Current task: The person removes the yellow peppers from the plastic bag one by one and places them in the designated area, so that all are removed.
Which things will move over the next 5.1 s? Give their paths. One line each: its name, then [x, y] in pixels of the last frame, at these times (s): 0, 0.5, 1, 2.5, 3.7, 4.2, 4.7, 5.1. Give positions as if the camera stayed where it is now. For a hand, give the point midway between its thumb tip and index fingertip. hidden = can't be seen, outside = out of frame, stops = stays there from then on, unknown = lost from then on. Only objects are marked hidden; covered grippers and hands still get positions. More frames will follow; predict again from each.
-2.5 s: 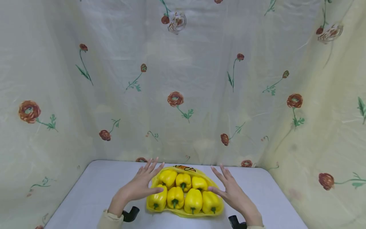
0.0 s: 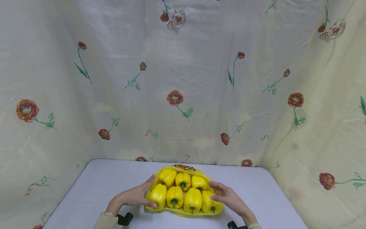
yellow bell pepper: [210, 202] [210, 202] [210, 202] [211, 201] [212, 200] [214, 197] [219, 193] [228, 188]
right hand: [210, 183] [211, 186] [211, 188] [211, 190] [212, 189] [214, 186] [220, 183] [228, 178]

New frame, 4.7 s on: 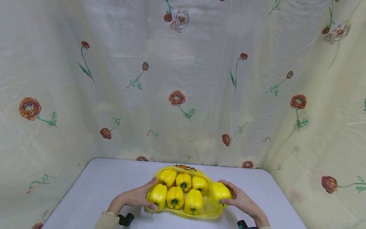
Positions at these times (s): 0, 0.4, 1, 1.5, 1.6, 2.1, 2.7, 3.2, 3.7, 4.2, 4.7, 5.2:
yellow bell pepper: [220, 194] [228, 190] [237, 189] [240, 192] [240, 193] [239, 194] stops
right hand: [221, 184] [229, 180] [237, 179] [240, 183] [240, 183] unknown

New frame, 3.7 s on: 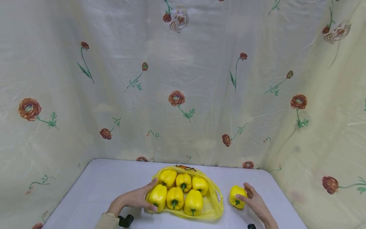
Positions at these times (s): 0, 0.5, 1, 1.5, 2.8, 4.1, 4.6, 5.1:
right hand: [240, 183] [233, 177] [221, 180] [207, 183] [200, 187] [200, 189] [198, 191] [197, 193]

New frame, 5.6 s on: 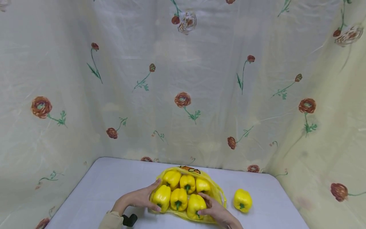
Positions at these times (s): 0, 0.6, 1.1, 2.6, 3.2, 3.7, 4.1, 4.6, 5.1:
yellow bell pepper: [197, 207] [198, 206] [200, 203] [231, 189] [247, 189] [261, 193] [265, 198] [264, 203] [263, 206]
right hand: [200, 196] [201, 196] [202, 193] [231, 180] [247, 180] [261, 184] [266, 190] [264, 194] [263, 197]

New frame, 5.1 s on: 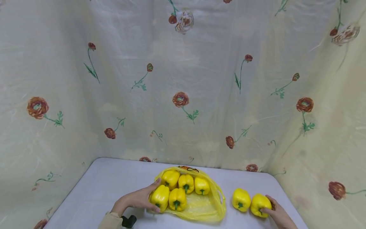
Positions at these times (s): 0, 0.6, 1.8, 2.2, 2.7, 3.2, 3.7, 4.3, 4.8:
right hand: [261, 196] [261, 197] [266, 195] [265, 187] [249, 179] [224, 179] [214, 183] [205, 185] [193, 182]

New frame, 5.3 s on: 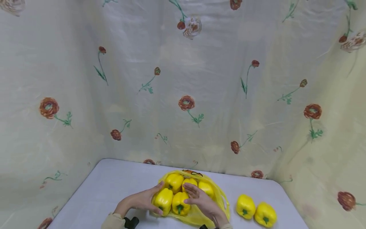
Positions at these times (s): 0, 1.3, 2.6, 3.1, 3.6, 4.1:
right hand: [188, 185] [188, 192] [187, 195] stops

